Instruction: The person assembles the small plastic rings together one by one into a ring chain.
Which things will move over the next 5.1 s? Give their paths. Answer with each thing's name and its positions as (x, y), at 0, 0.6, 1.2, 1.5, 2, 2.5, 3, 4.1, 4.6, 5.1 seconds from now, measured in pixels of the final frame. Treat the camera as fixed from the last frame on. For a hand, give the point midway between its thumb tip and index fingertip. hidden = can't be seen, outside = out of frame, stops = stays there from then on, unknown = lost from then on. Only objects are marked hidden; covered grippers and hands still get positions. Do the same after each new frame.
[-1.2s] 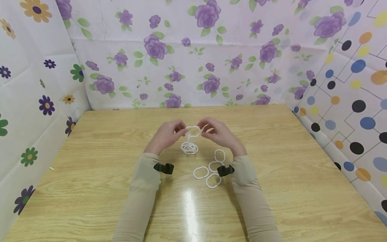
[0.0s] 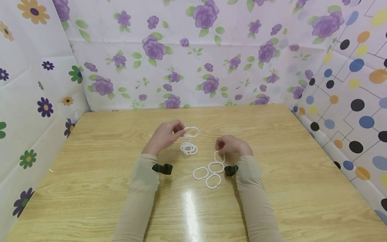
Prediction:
white plastic ring: (220, 157) (219, 149) (215, 133) (213, 133) (203, 136) (202, 136) (199, 138) (197, 132) stops
left hand: (183, 131) (184, 132) (185, 133) (187, 134) (188, 136) (190, 136) (192, 138) (190, 137) (190, 135) (187, 133)
right hand: (216, 151) (216, 141) (213, 127) (211, 126) (199, 129) (198, 129) (196, 130) (196, 127) (195, 129) (201, 131)

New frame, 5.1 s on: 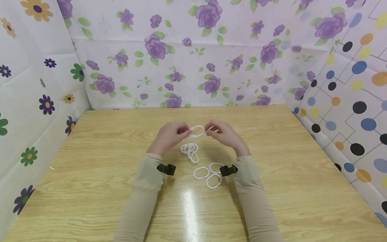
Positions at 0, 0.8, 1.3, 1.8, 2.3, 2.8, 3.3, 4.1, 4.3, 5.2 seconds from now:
white plastic ring: (197, 131) (193, 131) (184, 125) (184, 126) (185, 127) (185, 128) (187, 128) (189, 129) stops
white plastic ring: (201, 173) (201, 173) (201, 173) (200, 167) (198, 153) (196, 140) (197, 129) stops
left hand: (188, 133) (185, 129) (176, 124) (176, 125) (177, 125) (177, 126) (179, 126) (182, 128) stops
right hand: (203, 131) (200, 155) (199, 165) (199, 161) (199, 148) (196, 137) (195, 128) (190, 126) stops

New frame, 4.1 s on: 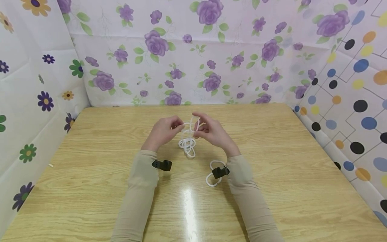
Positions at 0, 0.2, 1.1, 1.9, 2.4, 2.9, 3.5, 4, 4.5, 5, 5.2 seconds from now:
right hand: (191, 124) (191, 124) (190, 124) (190, 125) (190, 125) (191, 126) (192, 129) (196, 126) (213, 151) (214, 165) (215, 163)

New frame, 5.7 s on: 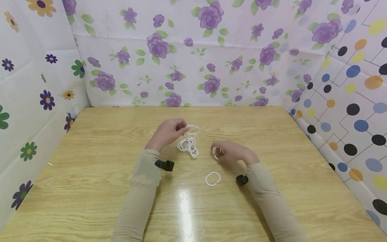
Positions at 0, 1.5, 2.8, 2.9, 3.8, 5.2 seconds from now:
white plastic ring: (218, 153) (199, 128) (201, 129) (200, 130) (201, 129) (194, 129)
right hand: (212, 155) (192, 127) (193, 128) (193, 128) (192, 129) (195, 129)

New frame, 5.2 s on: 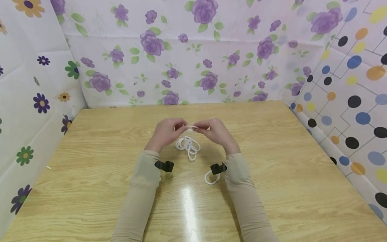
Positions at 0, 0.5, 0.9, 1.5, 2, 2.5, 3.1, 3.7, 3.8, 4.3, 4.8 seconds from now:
white plastic ring: (212, 177) (212, 177) (212, 177) (212, 177) (211, 176) (205, 158) (193, 124) (193, 124) (192, 124) (194, 125) (194, 121)
right hand: (192, 128) (193, 125) (193, 123) (199, 146) (205, 175) (200, 160) (192, 124) (191, 123) (191, 123) (193, 123) (193, 119)

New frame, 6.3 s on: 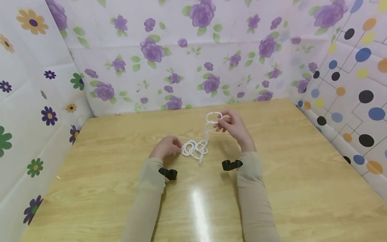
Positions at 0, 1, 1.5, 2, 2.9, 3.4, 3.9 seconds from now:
white plastic ring chain: (199, 145) (208, 138) (210, 142) (210, 138) (207, 140) stops
white plastic ring: (211, 125) (234, 123) (240, 122) (244, 121) (246, 127) (246, 134) (246, 137)
white plastic ring: (214, 118) (243, 118) (250, 116) (255, 115) (258, 122) (258, 129) (256, 134)
left hand: (180, 148) (169, 147) (165, 145) (161, 144) (150, 146) stops
right hand: (215, 119) (243, 119) (249, 118) (254, 117) (257, 121) (258, 128) (258, 132)

